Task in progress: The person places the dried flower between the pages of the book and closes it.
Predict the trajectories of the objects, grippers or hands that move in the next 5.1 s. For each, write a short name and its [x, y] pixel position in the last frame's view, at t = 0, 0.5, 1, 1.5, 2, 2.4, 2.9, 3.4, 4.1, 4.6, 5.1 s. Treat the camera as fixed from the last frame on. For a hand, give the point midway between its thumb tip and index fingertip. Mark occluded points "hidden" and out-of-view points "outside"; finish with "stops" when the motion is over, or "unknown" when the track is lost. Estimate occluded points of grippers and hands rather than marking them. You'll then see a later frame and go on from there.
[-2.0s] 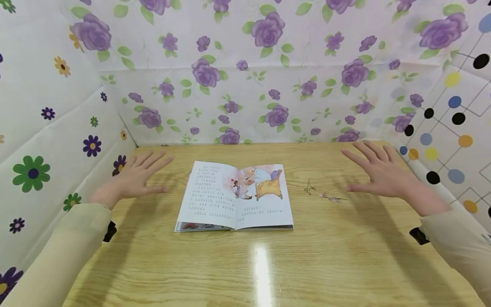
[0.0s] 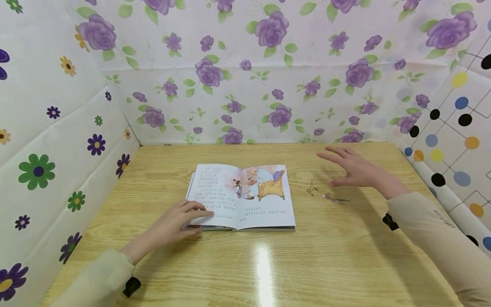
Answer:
small yellow-green dried flower sprig: [312, 188] [312, 188] [312, 188] [312, 188] [311, 188] [311, 188] [305, 185] [305, 184] [297, 177] [286, 172] [271, 177]
right hand: [319, 168] [313, 172] [309, 176] [306, 179] [307, 179] [308, 179] [308, 179] [308, 177] [303, 171] [292, 166] [276, 171]

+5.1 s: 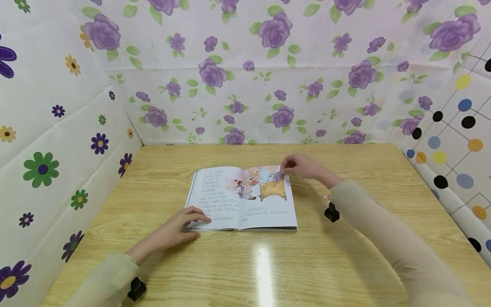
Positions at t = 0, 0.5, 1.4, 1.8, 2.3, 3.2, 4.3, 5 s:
right hand: [278, 172] [263, 180] [255, 185] [255, 185] [255, 185] [265, 169] [276, 167] [280, 167]

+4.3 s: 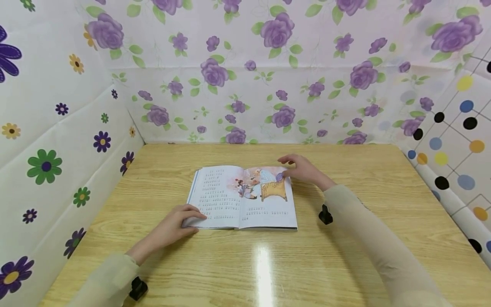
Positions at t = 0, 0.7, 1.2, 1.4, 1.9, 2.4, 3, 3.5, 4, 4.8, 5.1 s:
left hand: [200, 223] [199, 222] [198, 222] [197, 222] [192, 219] [190, 218] [189, 217] [189, 217] [188, 215] stops
right hand: [277, 166] [281, 167] [279, 163] [279, 160] [274, 153] [261, 145] [233, 141] [215, 145] [205, 152] [203, 165] [204, 167]

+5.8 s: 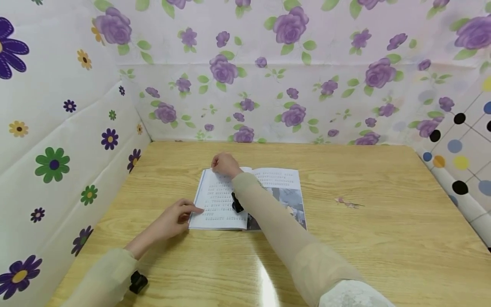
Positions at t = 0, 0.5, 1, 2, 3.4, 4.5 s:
right hand: [212, 169] [213, 170] [215, 168] [253, 160] [338, 186] [359, 204]

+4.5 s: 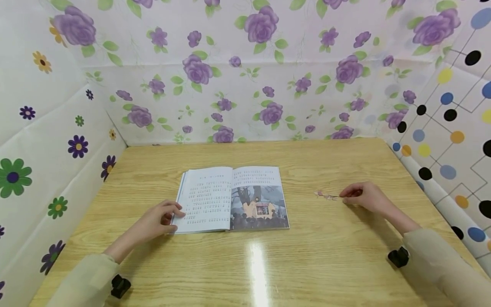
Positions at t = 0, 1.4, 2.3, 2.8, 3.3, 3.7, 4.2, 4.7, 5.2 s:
pink dried flower stem: [328, 196] [328, 199] [309, 181] [287, 174] [267, 175] [257, 178] [248, 186] [244, 190] [242, 192]
right hand: [336, 197] [335, 197] [318, 178] [296, 171] [276, 171] [266, 175] [257, 181] [251, 186] [249, 187]

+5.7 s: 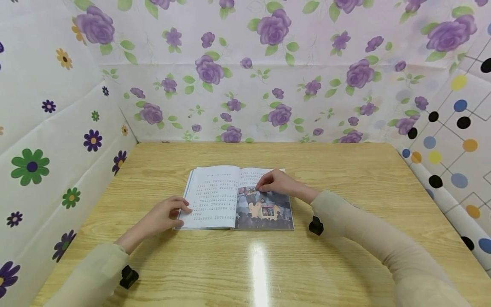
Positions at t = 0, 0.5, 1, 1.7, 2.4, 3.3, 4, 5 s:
illustrated storybook: [237, 197] [237, 197] [237, 197] [237, 197] [237, 197] [237, 196] [237, 194] [249, 195]
left hand: [186, 216] [190, 216] [189, 216] [186, 208] [186, 208] [186, 184] [204, 163] [234, 149]
right hand: [255, 187] [261, 186] [277, 189] [285, 201] stops

